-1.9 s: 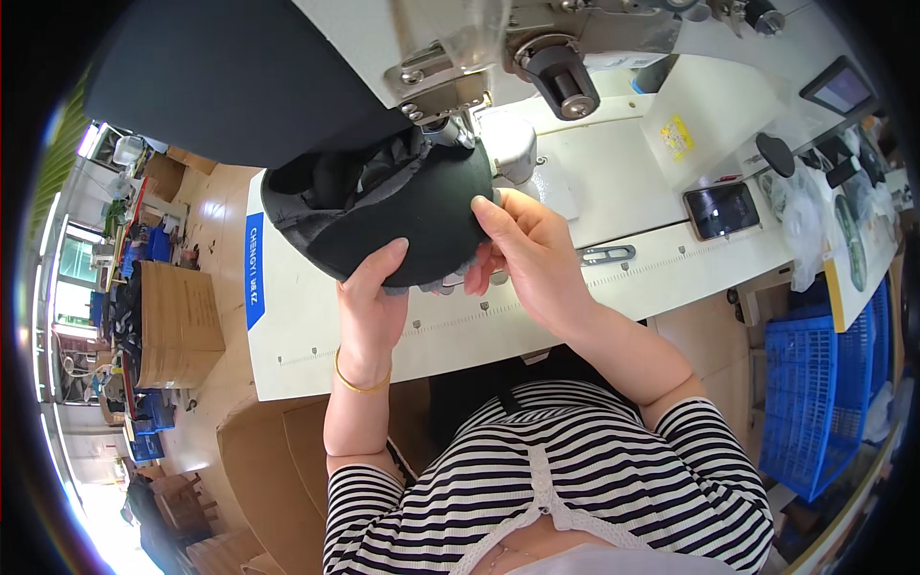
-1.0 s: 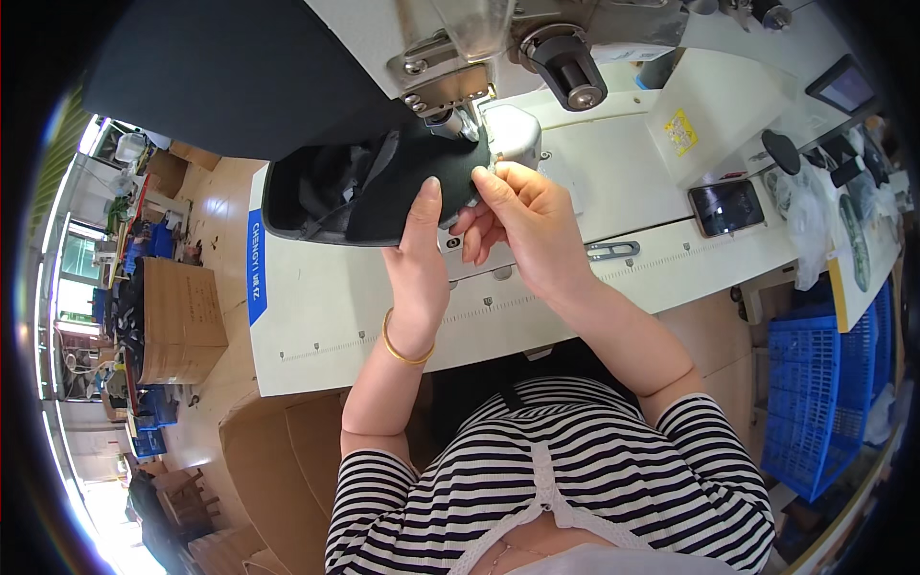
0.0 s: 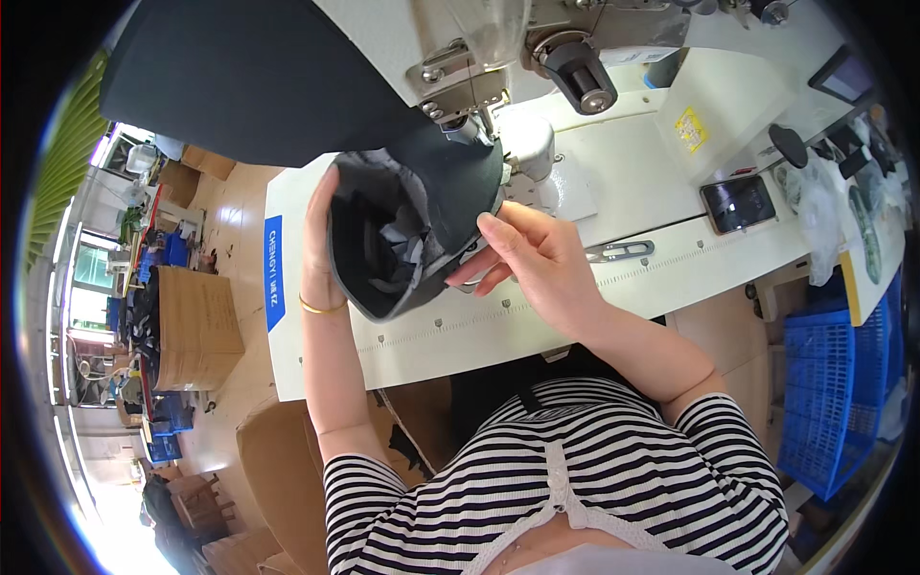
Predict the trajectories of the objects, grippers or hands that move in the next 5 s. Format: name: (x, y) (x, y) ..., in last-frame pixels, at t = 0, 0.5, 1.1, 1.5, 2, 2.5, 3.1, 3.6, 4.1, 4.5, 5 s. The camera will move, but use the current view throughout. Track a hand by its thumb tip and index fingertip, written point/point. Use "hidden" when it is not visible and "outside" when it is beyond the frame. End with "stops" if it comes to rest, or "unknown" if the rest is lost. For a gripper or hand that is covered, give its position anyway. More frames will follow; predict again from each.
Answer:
black and grey shoe upper: (410, 218) (398, 227) (391, 227) (391, 220) (390, 221) hidden hidden hidden hidden hidden hidden
black and grey shoe upper: hidden hidden hidden hidden hidden hidden hidden (480, 485) (480, 483) (377, 475) (308, 351)
black and grey shoe upper: hidden hidden hidden hidden hidden hidden hidden hidden hidden (343, 492) (235, 404)
left hand: (320, 180)/(337, 164) (295, 187)/(314, 172) (263, 231)/(301, 197) (270, 227)/(299, 201) (281, 212)/(302, 185) (296, 90)/(301, 84) (312, 434)/(304, 440) (502, 494)/(480, 500) (492, 499)/(491, 498) (371, 500)/(373, 503) (302, 424)/(283, 430)
right hand: (487, 218)/(465, 239) (506, 201)/(478, 224) (511, 194)/(478, 207) (509, 187)/(477, 188) (505, 206)/(486, 205) (518, 252)/(489, 245) (414, 378)/(411, 377) (334, 388)/(332, 384) (342, 383)/(334, 375) (333, 399)/(326, 396) (347, 350)/(342, 321)

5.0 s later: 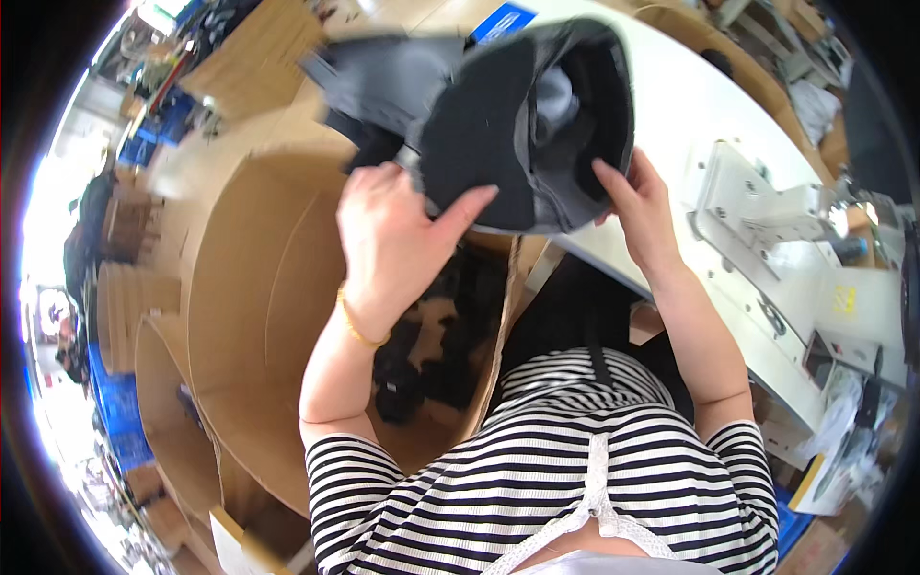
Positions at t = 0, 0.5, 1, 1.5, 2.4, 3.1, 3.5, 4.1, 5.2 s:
black and grey shoe upper: (525, 129) (699, 193) (689, 234) (736, 204) (761, 165) (767, 166) (767, 166) (768, 150) (763, 165)
black and grey shoe upper: (377, 89) (579, 66) (529, 48) (688, 55) stops
left hand: (476, 191)/(430, 175) (547, 110)/(531, 66) outside (703, 233)/(704, 238) (786, 205)/(785, 176) (791, 213)/(792, 181) (788, 211)/(791, 182) (795, 192)/(793, 166) (785, 193)/(794, 213)
right hand: (595, 174)/(595, 145) (742, 244)/(736, 235) (759, 254)/(761, 235) (816, 217)/(825, 197) (820, 242)/(804, 242) (829, 246)/(810, 251) (825, 256)/(804, 260) (831, 233)/(813, 233) (826, 227)/(809, 236)

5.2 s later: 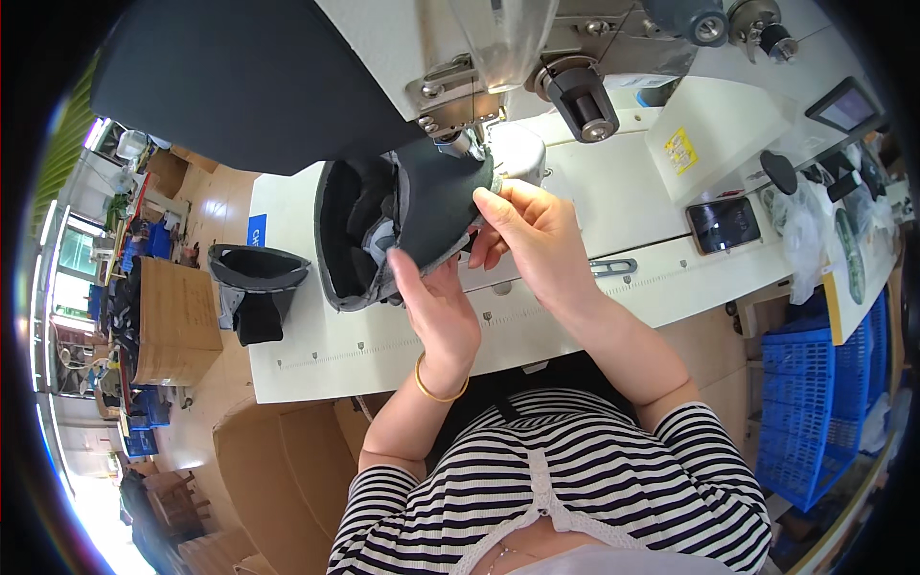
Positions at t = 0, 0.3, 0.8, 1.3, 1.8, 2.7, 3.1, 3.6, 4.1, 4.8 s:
black and grey shoe upper: (398, 218) (396, 230) (400, 234) (391, 244) (388, 237) (389, 232) (395, 219) hidden hidden hidden
black and grey shoe upper: (256, 287) (256, 287) (256, 287) (256, 287) (256, 287) (256, 287) (256, 287) (256, 287) (295, 276) (344, 256)
left hand: (406, 240)/(453, 221) (420, 252)/(456, 217) (275, 228)/(307, 205) (291, 190)/(318, 173) (265, 227)/(281, 200) (266, 229)/(280, 198) (295, 164)/(302, 148) (250, 147)/(243, 148) (231, 256)/(228, 234) (380, 301)/(374, 266)
right hand: (484, 196)/(481, 225) (489, 189)/(486, 224) (478, 212)/(472, 239) (489, 207)/(471, 231) (495, 200)/(476, 213) (505, 201)/(491, 218) (531, 225)/(507, 226) (542, 271)/(521, 269) (425, 318)/(420, 307) (461, 277)/(459, 283)

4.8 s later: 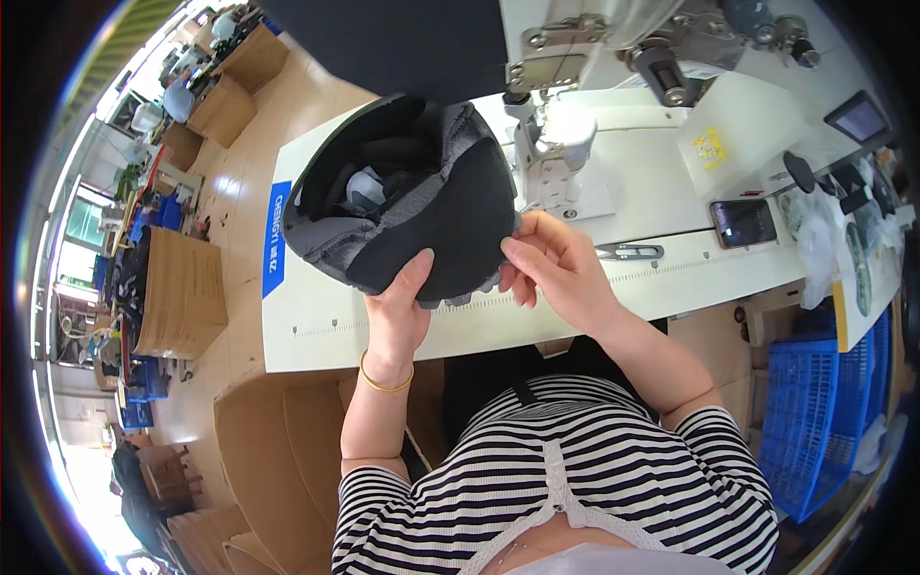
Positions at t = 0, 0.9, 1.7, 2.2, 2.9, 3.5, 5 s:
black and grey shoe upper: (402, 201) (479, 162) (476, 165) (474, 146) (447, 156) (458, 192) (503, 164)
left hand: (426, 256)/(424, 220) (452, 214)/(439, 168) (451, 219)/(450, 176) (463, 188)/(456, 145) (501, 169)/(495, 148) (552, 276)/(547, 254) (315, 186)/(307, 157)
right hand: (513, 238)/(507, 246) (542, 222)/(530, 238) (544, 216)/(531, 240) (548, 168)/(526, 193) (551, 157)/(530, 183) (576, 161)/(552, 177) (551, 196)/(539, 225)

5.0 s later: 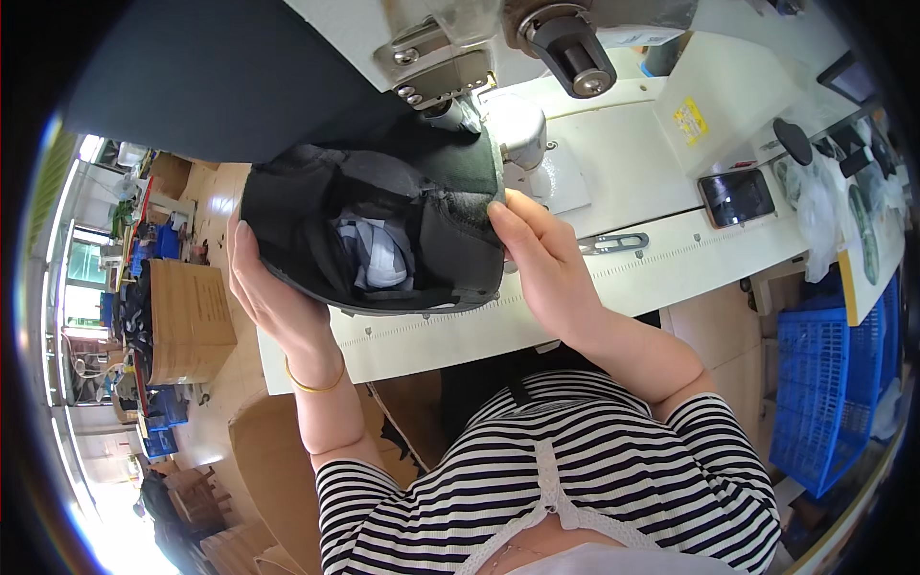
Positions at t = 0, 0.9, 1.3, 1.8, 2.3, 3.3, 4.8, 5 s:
black and grey shoe upper: (377, 223) (377, 207) (383, 200) hidden hidden hidden hidden hidden
black and grey shoe upper: hidden hidden hidden hidden hidden hidden (469, 411) (444, 419)
black and grey shoe upper: hidden hidden hidden hidden hidden (490, 445) (486, 443) (472, 458)
left hand: (259, 238)/(252, 206) (243, 212)/(267, 176) (284, 188)/(283, 170) (271, 152)/(274, 145) (253, 370)/(250, 365) (497, 451)/(492, 466) (471, 422)/(477, 428) (454, 450)/(457, 454)
right hand: (498, 207)/(492, 238) (501, 167)/(473, 189) (491, 194)/(501, 224) (459, 293)/(444, 286) (412, 378)/(411, 375) (307, 380)/(295, 372) (335, 364)/(306, 358) (325, 373)/(287, 373)

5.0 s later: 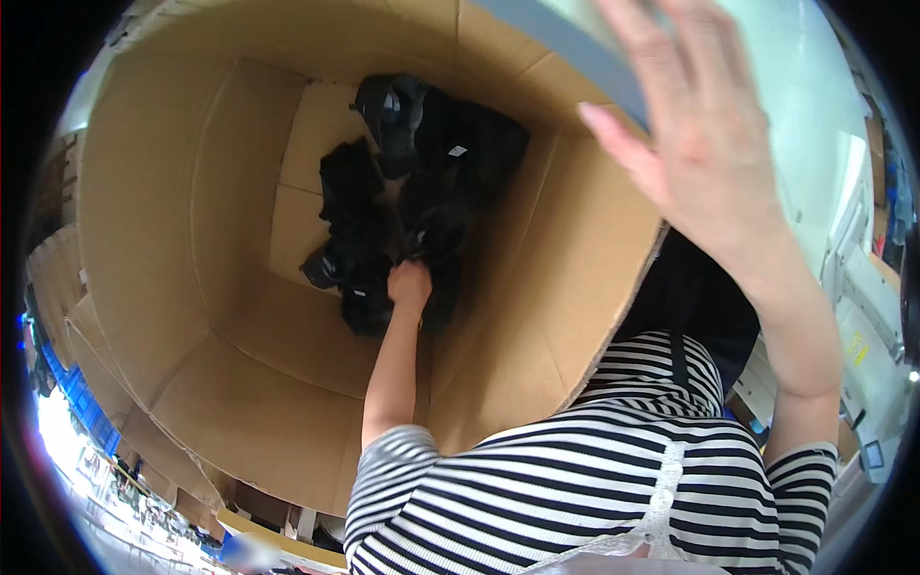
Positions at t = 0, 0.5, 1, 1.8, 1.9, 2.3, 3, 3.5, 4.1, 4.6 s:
black and grey shoe upper: (431, 218) hidden (892, 328) (843, 330) (840, 329) (834, 328) (834, 331) (860, 315) (886, 268) (887, 264)
left hand: (418, 268)/(414, 274) outside/(138, 555) unknown

